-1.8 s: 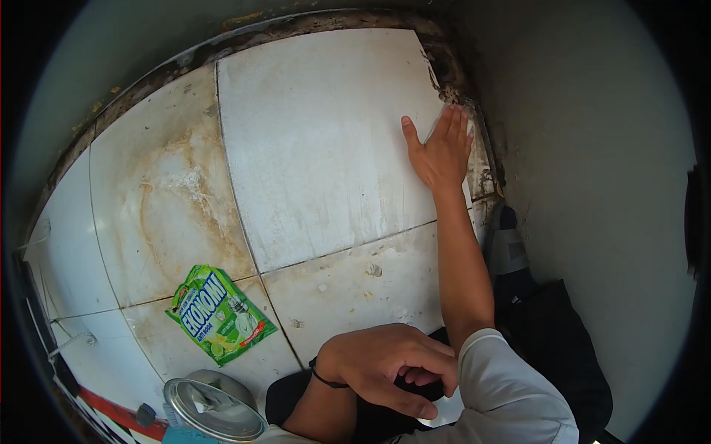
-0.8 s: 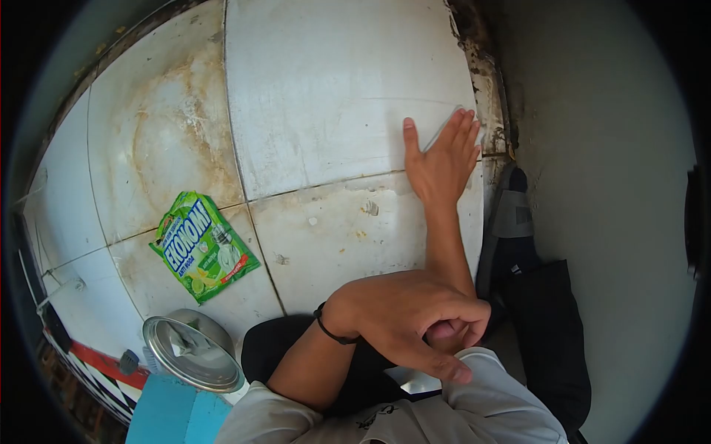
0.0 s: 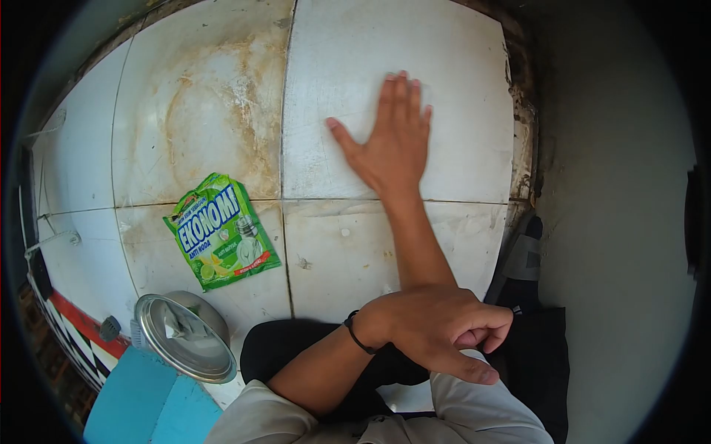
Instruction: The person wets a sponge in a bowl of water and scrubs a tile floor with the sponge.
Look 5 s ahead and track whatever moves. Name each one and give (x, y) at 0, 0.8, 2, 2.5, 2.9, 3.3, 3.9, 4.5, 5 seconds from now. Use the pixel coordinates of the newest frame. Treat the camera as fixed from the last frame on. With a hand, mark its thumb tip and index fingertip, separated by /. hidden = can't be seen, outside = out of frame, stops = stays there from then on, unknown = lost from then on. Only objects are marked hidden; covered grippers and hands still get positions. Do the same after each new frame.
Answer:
small grey-white sponge: (402, 100) (360, 72) (483, 34) (462, 59) (469, 50) (449, 37) (358, 115) (371, 86) (420, 4)
left hand: (484, 386)/(477, 349) (484, 394)/(478, 364) (477, 361)/(460, 332) (475, 368)/(462, 334) (471, 367)/(462, 332) (477, 364)/(462, 331) (475, 370)/(459, 337) (462, 397)/(432, 367) (396, 411)/(403, 404)
right hand: (336, 125)/(397, 81) (309, 107)/(361, 51) (437, 29)/(481, 22) (413, 69)/(463, 41) (422, 51)/(472, 34) (406, 50)/(448, 20) (307, 167)/(347, 92) (316, 121)/(366, 59) (371, 5)/outside

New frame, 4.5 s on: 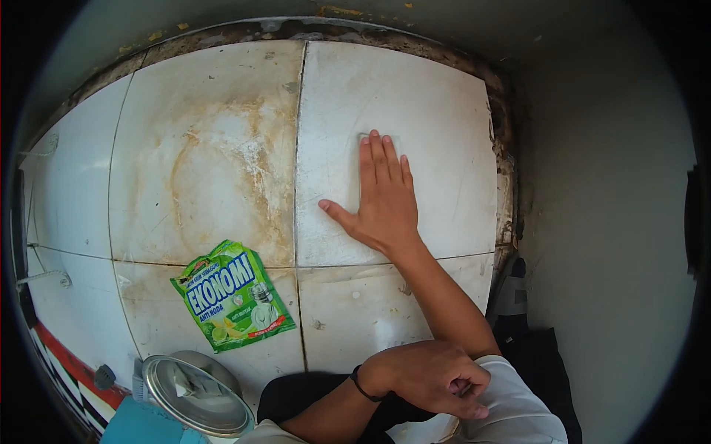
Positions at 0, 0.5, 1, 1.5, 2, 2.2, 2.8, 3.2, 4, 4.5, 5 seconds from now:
small grey-white sponge: (379, 161) (418, 73) (346, 129) (438, 192) (442, 194) (444, 194) stops
left hand: (484, 415)/(453, 398) (449, 429)/(444, 427) (442, 429)/(467, 414) (363, 412)/(344, 390) (226, 390)/(219, 397) (194, 401)/(181, 419) (396, 170)/(373, 158) unknown
right hand: (328, 193)/(374, 133) (375, 74)/(419, 56) (301, 167)/(339, 109) (398, 205)/(438, 165) unknown

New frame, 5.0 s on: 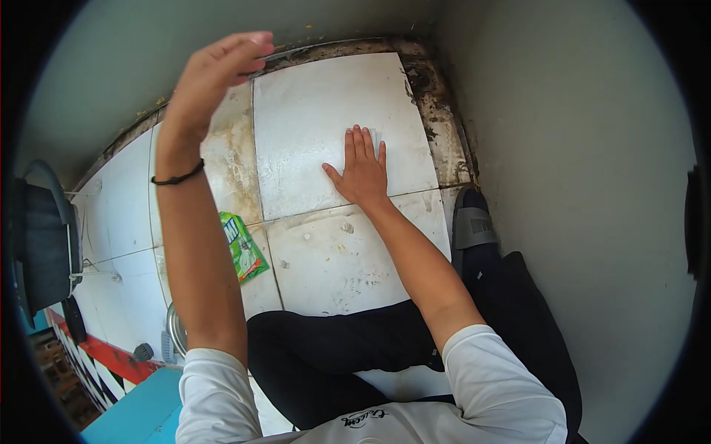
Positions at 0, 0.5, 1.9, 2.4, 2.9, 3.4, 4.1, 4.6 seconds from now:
small grey-white sponge: (361, 147) (359, 146) (359, 147) (358, 146) (383, 160) (359, 176) (358, 159) (284, 199)
left hand: (253, 40)/(269, 37) (243, 136)/(238, 124) (214, 87)/(231, 97) (347, 99)/(343, 74) (277, 184)/(281, 165) (212, 175)/(210, 158) (150, 221)/(148, 199) (139, 233)/(137, 208)
right hand: (327, 165)/(352, 131) (326, 164)/(351, 130) (327, 165)/(351, 131) (327, 166)/(351, 132) (355, 179)/(375, 142) (331, 199)/(352, 157) (329, 182)/(348, 145) (272, 221)/(275, 183)

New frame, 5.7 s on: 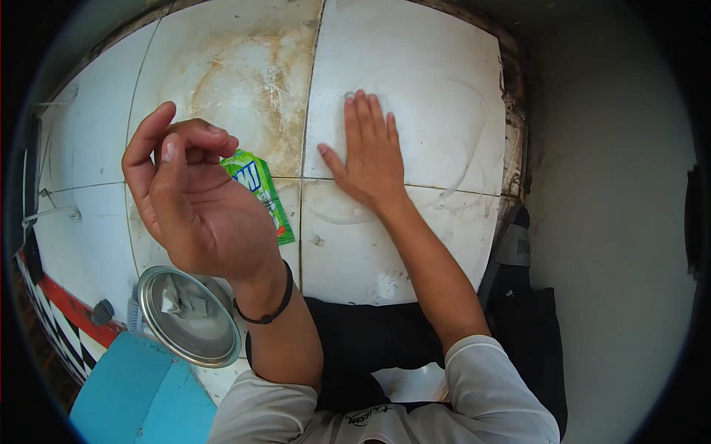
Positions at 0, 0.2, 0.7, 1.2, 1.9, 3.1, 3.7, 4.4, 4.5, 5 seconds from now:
small grey-white sponge: (364, 120) (456, 167) (437, 171) (389, 141) (411, 119) (434, 62) (480, 47) (437, 44) (393, 72) (452, 24)
left hand: (154, 162)/(165, 103) (153, 167)/(166, 108) (195, 138)/(207, 94) (215, 129)/(225, 93) (257, 113)/(264, 90) (470, 260)/(412, 262) (469, 254)/(411, 256) (468, 249)/(422, 251) (469, 252)/(424, 253) (468, 251)/(429, 246)
right hand: (332, 143)/(366, 97) (418, 178)/(454, 142) (403, 187)/(440, 147) (345, 166)/(389, 114) (366, 142)/(409, 94) (397, 71)/(436, 44) (442, 47)/(477, 36) (401, 57)/(434, 29) (366, 104)/(388, 53) (410, 16)/(450, 10)

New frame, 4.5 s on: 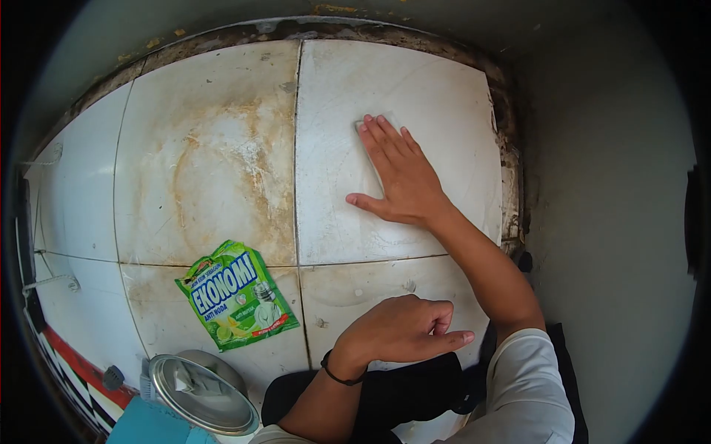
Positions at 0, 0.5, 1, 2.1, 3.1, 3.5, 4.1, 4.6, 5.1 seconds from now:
small grey-white sponge: (382, 140) (439, 69) (406, 67) (428, 57) (375, 52) (405, 54) (348, 54) (477, 86) (338, 53)
left hand: (472, 340)/(428, 338) (471, 337)/(432, 331) (469, 349)/(456, 327) (470, 352)/(483, 269) (457, 336)/(490, 305) (459, 357)/(492, 310) (444, 328)/(478, 292) (458, 349)/(506, 298) (446, 317)/(467, 269)
right hand: (357, 181)/(374, 117) (394, 65)/(434, 51) (363, 76)/(398, 49) (377, 53)/(419, 39) (323, 64)/(367, 32) (360, 62)/(396, 36) (299, 76)/(339, 39) (440, 75)/(476, 66) (295, 71)/(330, 35)

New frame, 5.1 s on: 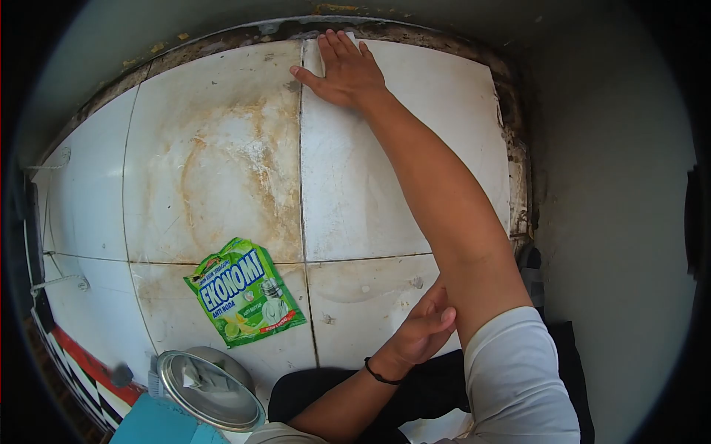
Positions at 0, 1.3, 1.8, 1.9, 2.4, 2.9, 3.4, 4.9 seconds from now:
small grey-white sponge: (340, 51) (323, 98) (314, 147) (316, 160) (317, 85) (317, 50) (303, 167) (304, 163)
left hand: (450, 312)/(473, 265) (500, 340)/(494, 280) (512, 365)/(498, 339) (503, 371)/(471, 356) (486, 347)/(495, 312) (471, 344)/(491, 289) (507, 335)/(500, 345) (509, 350)/(504, 317)
right hand: (298, 71)/(332, 34) (282, 138)/(308, 78) (278, 196)/(300, 126) (277, 212)/(301, 139) (270, 126)/(307, 68) (270, 86)/(302, 39) (270, 215)/(287, 147) (270, 212)/(289, 142)

